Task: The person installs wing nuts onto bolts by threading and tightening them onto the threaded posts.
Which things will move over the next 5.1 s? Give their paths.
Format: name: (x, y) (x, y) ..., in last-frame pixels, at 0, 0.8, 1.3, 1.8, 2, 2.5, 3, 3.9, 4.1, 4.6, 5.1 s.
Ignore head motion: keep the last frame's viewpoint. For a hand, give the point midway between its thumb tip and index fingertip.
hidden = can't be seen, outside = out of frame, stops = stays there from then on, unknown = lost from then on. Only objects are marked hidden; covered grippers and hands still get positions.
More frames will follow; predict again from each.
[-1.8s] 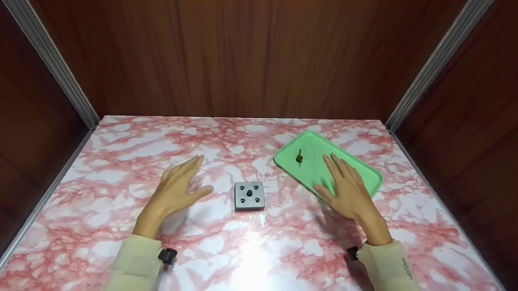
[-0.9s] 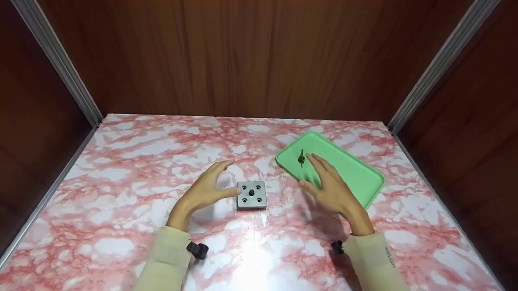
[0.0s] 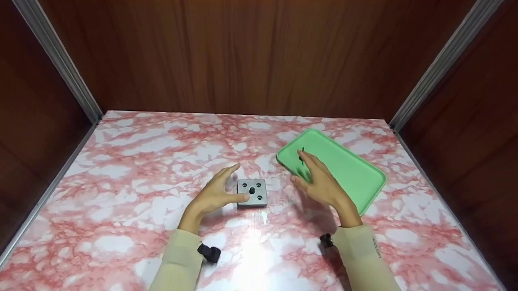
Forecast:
left hand: (248, 177) (249, 187) stops
right hand: (299, 160) (301, 160) (302, 160) (305, 158) (308, 157) (311, 149) (308, 150) stops

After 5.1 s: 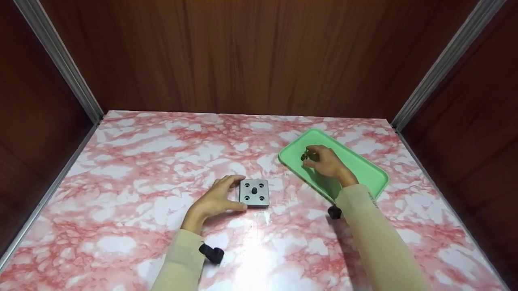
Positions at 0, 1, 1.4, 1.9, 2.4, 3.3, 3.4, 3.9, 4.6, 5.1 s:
dark metal wing nut: (304, 157) (307, 157) (299, 160) (282, 163) (271, 168) (259, 179) (258, 181) (255, 185) stops
right hand: (309, 151) (312, 152) (303, 155) (287, 158) (275, 163) (263, 175) (262, 176) (259, 182) stops

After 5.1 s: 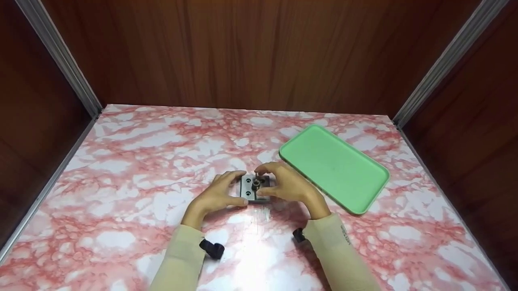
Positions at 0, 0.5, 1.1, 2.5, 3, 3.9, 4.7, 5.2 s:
right hand: (260, 180) (261, 181) (261, 181) (262, 180) (262, 179) (262, 177) (265, 170) (258, 176)

